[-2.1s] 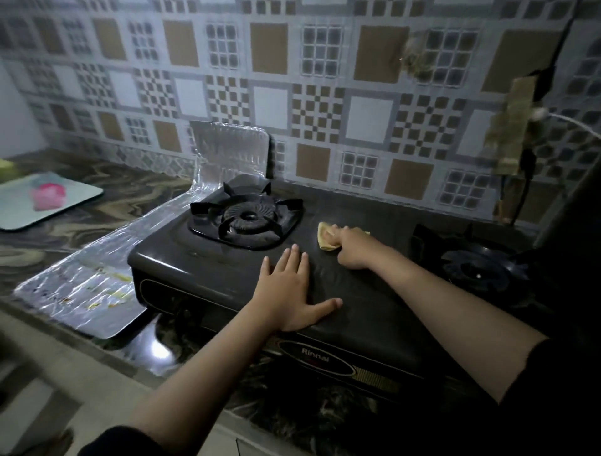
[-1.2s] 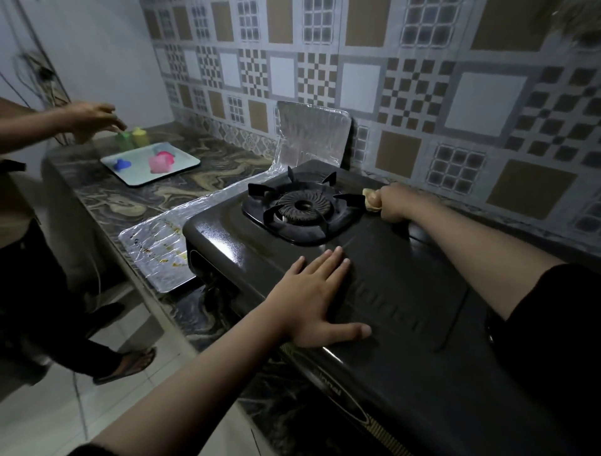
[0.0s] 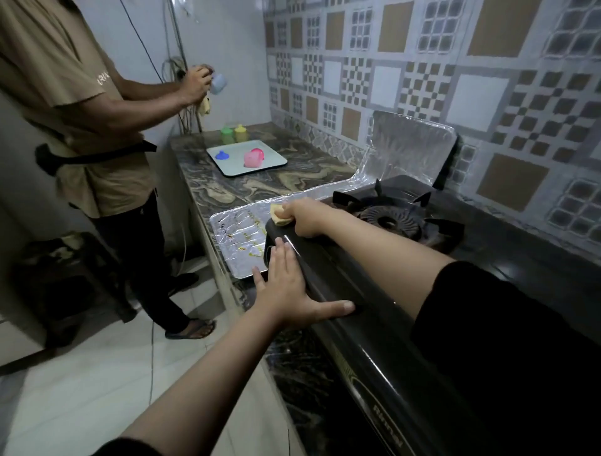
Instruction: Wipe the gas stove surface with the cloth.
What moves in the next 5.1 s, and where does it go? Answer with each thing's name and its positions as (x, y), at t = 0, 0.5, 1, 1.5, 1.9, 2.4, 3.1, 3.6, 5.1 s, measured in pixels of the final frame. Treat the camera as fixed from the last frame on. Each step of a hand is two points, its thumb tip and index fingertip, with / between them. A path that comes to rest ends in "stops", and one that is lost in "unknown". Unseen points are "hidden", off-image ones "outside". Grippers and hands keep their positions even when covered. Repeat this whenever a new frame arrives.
yellow cleaning cloth: (280, 214) (299, 246) (348, 293) (323, 198) (295, 214) (312, 247) (373, 311) (294, 223) (417, 332)
right hand: (302, 223)/(282, 213) (339, 253)/(288, 243) (398, 294)/(333, 291) (342, 206)/(331, 211) (310, 226)/(306, 225) (341, 257)/(322, 254) (423, 314)/(370, 318) (313, 234)/(297, 230) (438, 298)/(415, 327)

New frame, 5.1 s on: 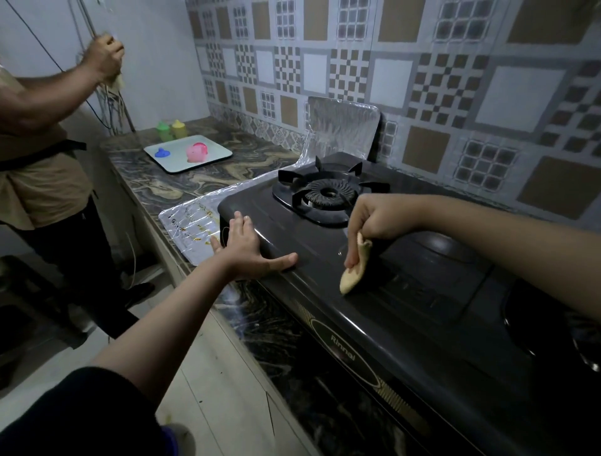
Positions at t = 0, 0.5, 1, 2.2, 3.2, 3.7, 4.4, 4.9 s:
yellow cleaning cloth: (356, 267) (250, 171) (271, 183) (288, 172) (309, 162) (348, 161) (378, 171) (411, 187)
left hand: (298, 260)/(246, 216) (271, 226)/(232, 190) (275, 231)/(243, 182) (280, 222)/(257, 172) (288, 207)/(268, 172) stops
right hand: (369, 238)/(353, 262) (273, 158)/(248, 168) (280, 174)/(271, 185) (296, 168)/(289, 173) (324, 158)/(311, 165) (344, 162)/(353, 163) (376, 165)/(379, 173) (412, 179)/(415, 190)

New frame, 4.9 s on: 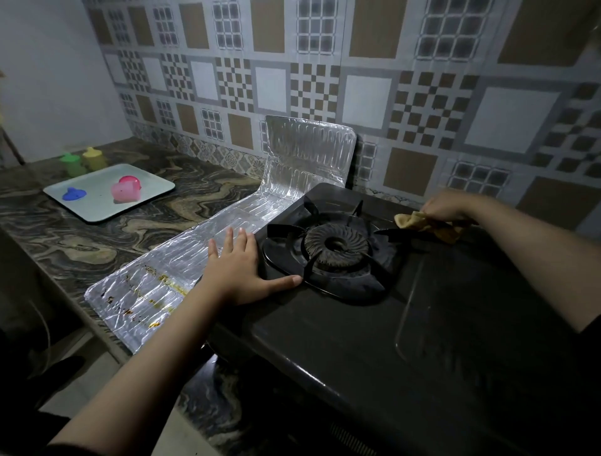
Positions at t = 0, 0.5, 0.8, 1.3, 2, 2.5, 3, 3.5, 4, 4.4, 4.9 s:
yellow cleaning cloth: (424, 224) (430, 211) (392, 201) (325, 185) (339, 197) (358, 201) (372, 208) (401, 218) (425, 211) (399, 207) (343, 187)
right hand: (423, 215)/(429, 227) (442, 219)/(443, 219) (392, 202)/(396, 198) (321, 187)/(334, 202) (366, 191)/(338, 205) (390, 206)/(360, 213) (400, 216)/(370, 222) (433, 218)/(402, 234) (454, 223)/(426, 218) (424, 219)/(389, 210) (366, 186)/(340, 188)

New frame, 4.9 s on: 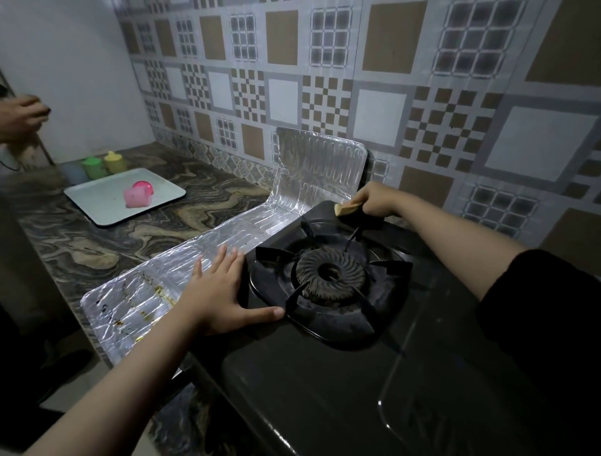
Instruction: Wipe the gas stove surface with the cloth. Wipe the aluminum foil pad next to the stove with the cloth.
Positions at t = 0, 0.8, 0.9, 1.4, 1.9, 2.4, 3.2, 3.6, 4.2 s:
yellow cleaning cloth: (347, 208) (328, 215) (350, 219) (391, 237) (450, 268) (472, 333) (179, 285) (132, 250) (148, 262)
left hand: (279, 312)/(244, 246) (278, 312)/(244, 247) (279, 312)/(244, 247) (280, 314)/(243, 249) (283, 318)/(242, 249) (279, 308)/(223, 278) (132, 269)/(128, 290) (77, 283)/(73, 291) (111, 345)/(86, 297)
right hand: (371, 208)/(344, 208) (328, 220)/(328, 214) (342, 225)/(343, 220) (379, 240)/(378, 235) (433, 269)/(433, 261) (444, 339)/(447, 332) (163, 231)/(156, 277) (120, 238)/(131, 243) (150, 274)/(157, 265)

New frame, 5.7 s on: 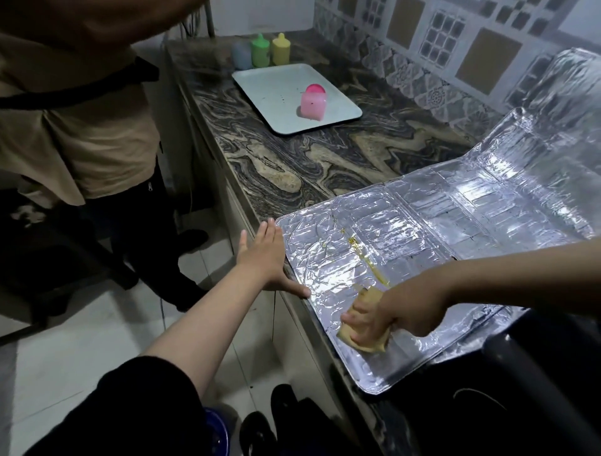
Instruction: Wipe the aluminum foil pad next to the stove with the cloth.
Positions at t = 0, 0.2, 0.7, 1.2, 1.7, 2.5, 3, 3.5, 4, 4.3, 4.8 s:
yellow cleaning cloth: (366, 322) (375, 337) (300, 214) (321, 266) (371, 328) (344, 239) (365, 249) (358, 233) (364, 248) (335, 210) (339, 242)
left hand: (313, 296)/(277, 222) (312, 296)/(277, 222) (313, 295)/(278, 221) (312, 296)/(276, 222) (312, 296)/(275, 221) (313, 296)/(276, 222) (312, 296)/(276, 222) (317, 295)/(295, 226) stops
right hand: (386, 323)/(338, 344) (407, 315)/(371, 343) (327, 225)/(299, 210) (344, 279)/(303, 273) (398, 314)/(375, 337) (343, 226)/(329, 225) (359, 232)/(366, 225) (367, 239)/(362, 220) (381, 249)/(376, 242) (356, 205)/(346, 204) (359, 249)/(337, 221)

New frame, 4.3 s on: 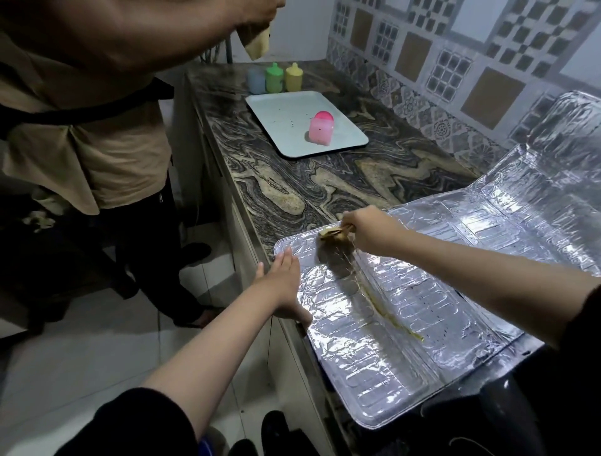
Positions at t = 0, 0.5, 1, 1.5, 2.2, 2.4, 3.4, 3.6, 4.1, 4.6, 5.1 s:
yellow cleaning cloth: (336, 235) (339, 267) (392, 351) (310, 241) (364, 340) (373, 354) (352, 319) (377, 341) (343, 239) (398, 325) (416, 305)
left hand: (311, 321)/(296, 250) (311, 321)/(294, 250) (313, 320)/(294, 250) (310, 320)/(294, 252) (326, 325)/(294, 252) (327, 334)/(294, 253) (326, 336)/(295, 253) (327, 337)/(295, 253) (364, 327)/(322, 253) (362, 327)/(320, 253) (340, 324)/(302, 250)
right hand: (357, 231)/(347, 230) (358, 275)/(337, 246) (434, 338)/(384, 336) (332, 258)/(307, 235) (402, 331)/(359, 349) (408, 339)/(372, 363) (389, 317)/(347, 331) (408, 319)/(372, 347) (368, 251)/(336, 228) (439, 329)/(389, 328) (430, 283)/(407, 310)

